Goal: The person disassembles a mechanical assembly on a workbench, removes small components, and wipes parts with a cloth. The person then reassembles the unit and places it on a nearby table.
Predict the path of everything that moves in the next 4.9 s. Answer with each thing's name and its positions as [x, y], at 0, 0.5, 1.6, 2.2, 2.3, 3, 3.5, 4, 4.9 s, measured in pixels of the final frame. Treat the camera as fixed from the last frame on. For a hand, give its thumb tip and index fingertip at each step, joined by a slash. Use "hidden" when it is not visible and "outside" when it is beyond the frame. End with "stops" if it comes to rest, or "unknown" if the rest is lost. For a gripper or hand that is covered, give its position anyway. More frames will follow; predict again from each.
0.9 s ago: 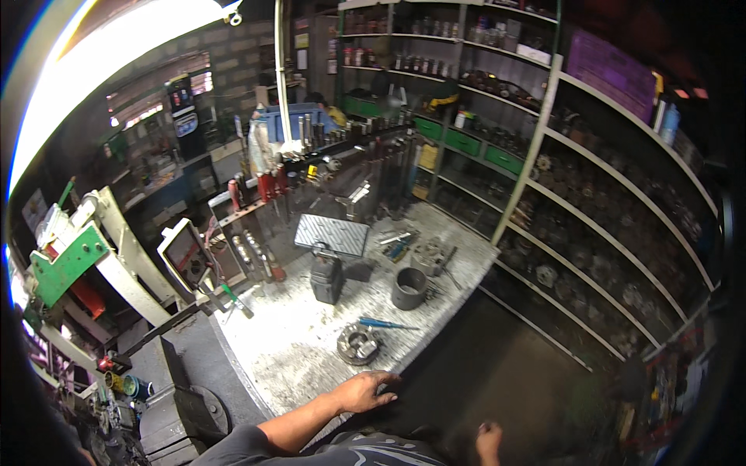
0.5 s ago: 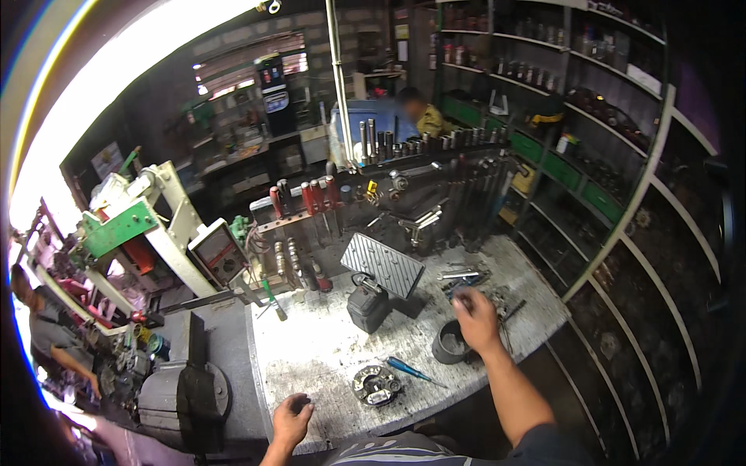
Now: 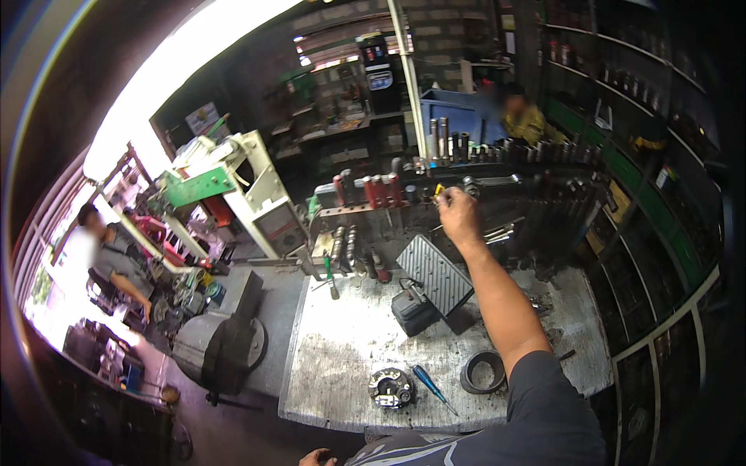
small dark metal part: [315, 415] [312, 446] hidden hidden hidden hidden hidden [296, 453] [307, 429]
left hand: [335, 457]/[328, 449] [321, 451]/[314, 441] [301, 440]/[298, 431] [294, 449]/[289, 441] [295, 450]/[291, 442] [306, 452]/[302, 444] [302, 454]/[296, 446] [303, 457]/[298, 449] [315, 435]/[313, 426]
right hand: [439, 197]/[444, 193] [449, 194]/[450, 191] [479, 175]/[480, 172] [465, 185]/[466, 184] [461, 189]/[466, 186] [458, 188]/[459, 183] [450, 190]/[462, 190] [450, 194]/[456, 193] [455, 328]/[443, 329]

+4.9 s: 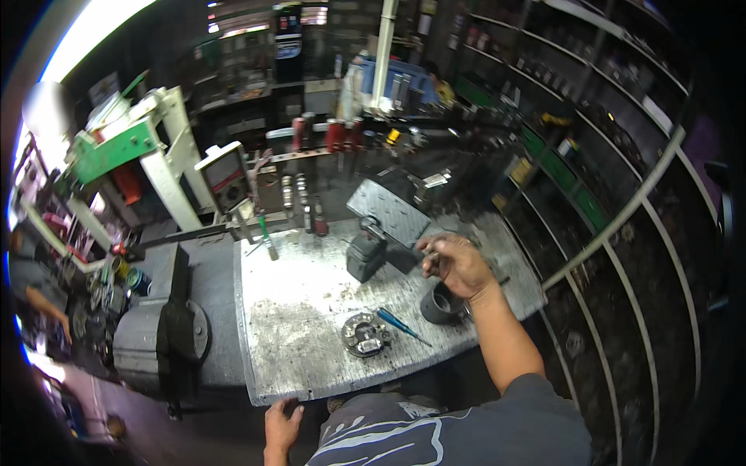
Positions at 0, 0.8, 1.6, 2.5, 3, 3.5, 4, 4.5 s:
small dark metal part: [290, 407] [491, 370] [576, 312] [552, 234] [538, 202] [496, 169] [451, 200] hidden
thin metal pick tool: [431, 255] [532, 364] [582, 320] hidden hidden hidden hidden hidden
left hand: [302, 409]/[295, 401] [499, 371]/[498, 367] [581, 315]/[580, 313] [555, 245]/[551, 235] [539, 205]/[538, 203] [501, 173]/[499, 169] [456, 201]/[448, 202] [441, 196]/[439, 196]
right hand: [438, 244]/[427, 247] [536, 371]/[535, 368] [584, 328]/[581, 323] [567, 290]/[564, 286] [568, 268]/[569, 272] [550, 229]/[551, 234] [533, 206]/[532, 211] [547, 189]/[546, 193]

